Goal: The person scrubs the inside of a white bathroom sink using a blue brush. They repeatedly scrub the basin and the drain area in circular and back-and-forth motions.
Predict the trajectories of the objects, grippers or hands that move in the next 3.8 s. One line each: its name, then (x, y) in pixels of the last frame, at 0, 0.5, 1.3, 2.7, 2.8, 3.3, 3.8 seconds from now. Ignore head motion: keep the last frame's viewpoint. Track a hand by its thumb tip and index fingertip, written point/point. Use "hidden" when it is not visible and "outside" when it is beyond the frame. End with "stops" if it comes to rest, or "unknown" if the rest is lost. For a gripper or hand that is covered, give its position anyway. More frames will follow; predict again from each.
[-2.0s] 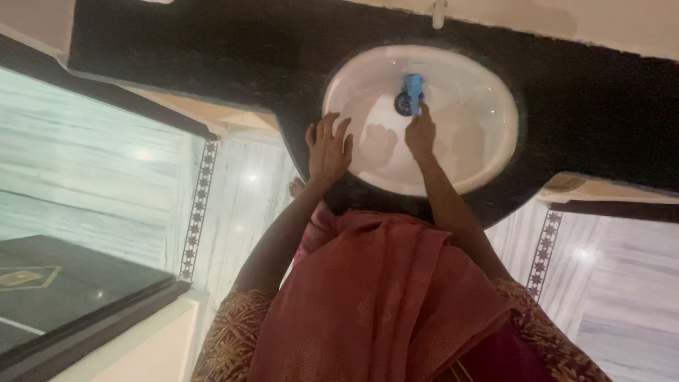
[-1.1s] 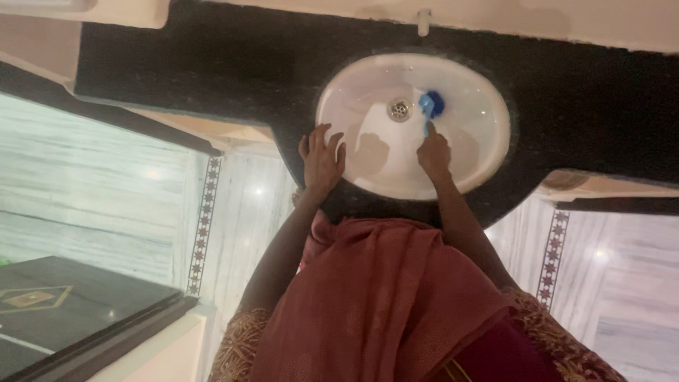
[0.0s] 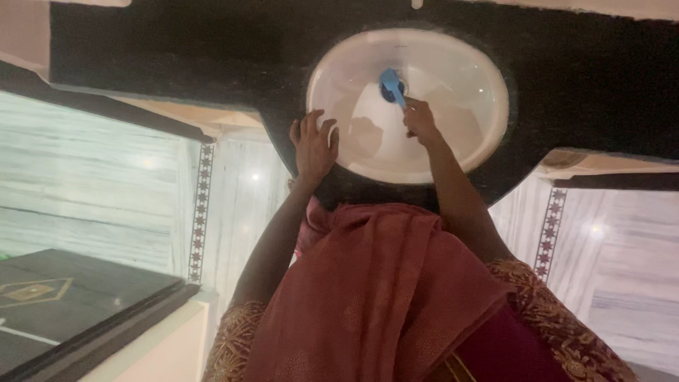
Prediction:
blue scrub brush: (395, 87) (397, 93) (398, 91) (387, 78) (356, 88) (359, 108) (361, 138)
left hand: (335, 132)/(333, 122) (336, 135)/(334, 125) (334, 135)/(333, 126) (337, 129)/(334, 117) (339, 132)/(337, 118) (348, 141)/(352, 125) (363, 141)/(363, 122)
right hand: (408, 112)/(404, 102) (407, 118)/(406, 108) (415, 112)/(411, 103) (394, 112)/(387, 113) (379, 118)/(373, 121) (384, 137)/(380, 117) (394, 160)/(389, 143)

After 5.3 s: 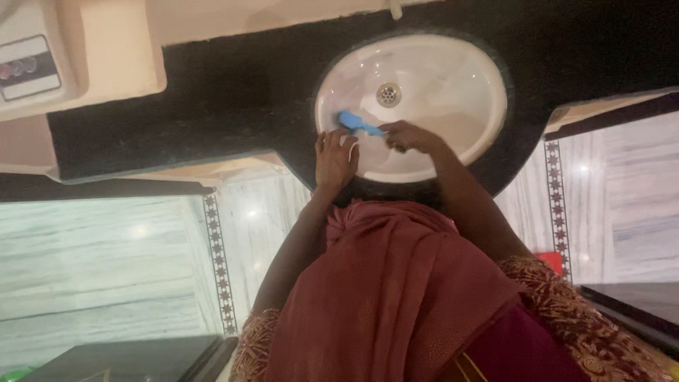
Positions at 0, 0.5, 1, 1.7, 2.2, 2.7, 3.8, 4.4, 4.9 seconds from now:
blue scrub brush: (358, 123) (386, 133) (439, 136) (402, 159) (361, 144) (344, 114) (351, 117) (370, 116) (349, 104)
left hand: (356, 148)/(354, 139) (351, 146)/(351, 140) (354, 146)/(352, 138) (353, 145)/(352, 139) (354, 147)/(351, 141) (352, 147)/(350, 140) (371, 128)/(372, 135) (357, 127)/(357, 127) (345, 121)/(345, 119)
right hand: (390, 140)/(382, 130) (416, 144)/(409, 128) (450, 154)/(441, 141) (433, 174)/(427, 161) (398, 151)/(384, 139) (378, 132)/(365, 116) (375, 128)/(366, 129) (445, 157)/(442, 150) (442, 161)/(438, 155)

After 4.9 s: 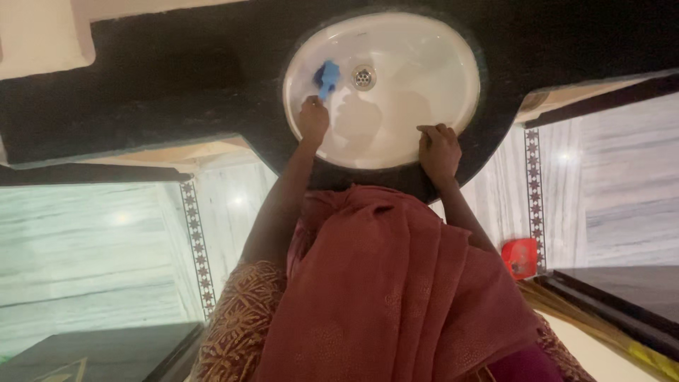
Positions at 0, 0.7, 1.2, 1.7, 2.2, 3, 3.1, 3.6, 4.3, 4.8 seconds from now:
blue scrub brush: (327, 82) (387, 121) (354, 106) (372, 108) (357, 111) (375, 101) (331, 122) (320, 105) (327, 79) (319, 88)
left hand: (324, 100)/(324, 98) (345, 130)/(350, 130) (332, 125)/(332, 118) (377, 130)/(380, 129) (371, 141)/(371, 136) (330, 133)/(322, 117) stops
right hand: (424, 135)/(420, 129) (408, 133)/(404, 127) (393, 129)/(393, 120) (382, 122)/(380, 125) (368, 123)/(365, 112) (388, 118)/(383, 106) (364, 129)/(353, 117) (346, 117)/(339, 102) (352, 93)/(347, 85) (340, 100)/(337, 84)

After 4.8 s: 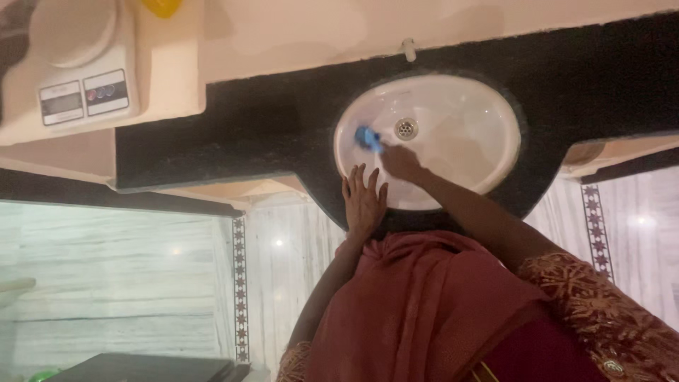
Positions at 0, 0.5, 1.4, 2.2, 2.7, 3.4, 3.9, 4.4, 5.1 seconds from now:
blue scrub brush: (370, 140) (425, 113) (408, 143) (408, 174) (413, 166) (410, 165) (398, 149) (394, 141) (404, 143)
left hand: (385, 184)/(376, 168) (386, 183)/(375, 168) (385, 183)/(376, 168) (383, 181)/(375, 165) (377, 178)/(372, 165) (378, 181)/(374, 168) (389, 186)/(384, 167) (388, 186)/(384, 168) (405, 159)/(406, 162)
right hand: (390, 151)/(388, 137) (426, 125)/(425, 116) (423, 152)/(423, 148) (428, 183)/(428, 180) (428, 177)/(426, 170) (437, 166)/(435, 168) (422, 160)/(418, 155) (420, 150)/(411, 153) (447, 174)/(446, 163)

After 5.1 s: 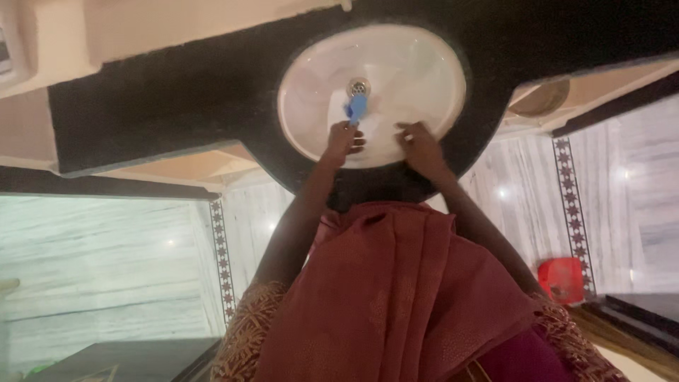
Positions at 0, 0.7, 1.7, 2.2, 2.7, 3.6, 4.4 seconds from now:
blue scrub brush: (356, 110) (398, 121) (407, 109) (401, 108) (401, 107) (402, 98) (345, 83)
left hand: (359, 127)/(361, 130) (366, 137)/(374, 138) (371, 128)/(381, 130) (372, 125)/(381, 128) (368, 126)/(378, 124) (380, 118)/(390, 116) (353, 101)/(361, 98)
right hand: (397, 138)/(395, 127) (418, 142)/(411, 137) (419, 143)/(413, 136) (419, 143)/(413, 137) (418, 144)/(412, 139) stops

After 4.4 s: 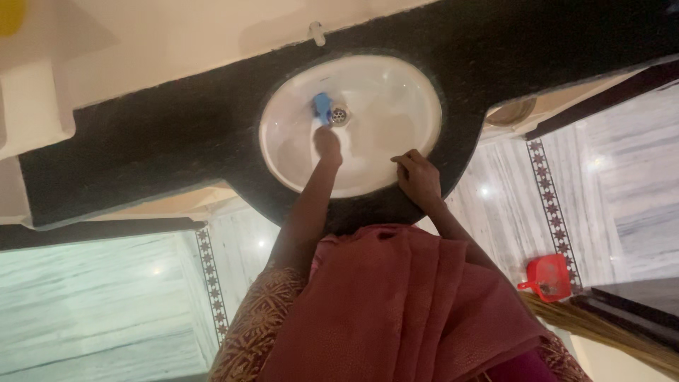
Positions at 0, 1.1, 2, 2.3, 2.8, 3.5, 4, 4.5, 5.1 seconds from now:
blue scrub brush: (323, 108) (324, 115) (348, 137) (353, 101) (346, 92) (354, 108) (367, 121) (381, 144) (327, 151)
left hand: (332, 125)/(339, 120) (327, 132)/(334, 131) (367, 156)/(363, 148) (308, 163)/(297, 147) (308, 156)/(291, 137) (305, 156)/(289, 138) (310, 155)/(295, 139) (323, 159)/(307, 140) (324, 145)/(310, 130)
right hand: (399, 166)/(394, 160) (403, 163)/(397, 158) (357, 144)/(357, 135) (358, 121)/(354, 104) (364, 110)/(360, 94) (362, 122)/(353, 110) (378, 138)/(373, 129) (391, 153)/(390, 145) (355, 160)/(346, 154)

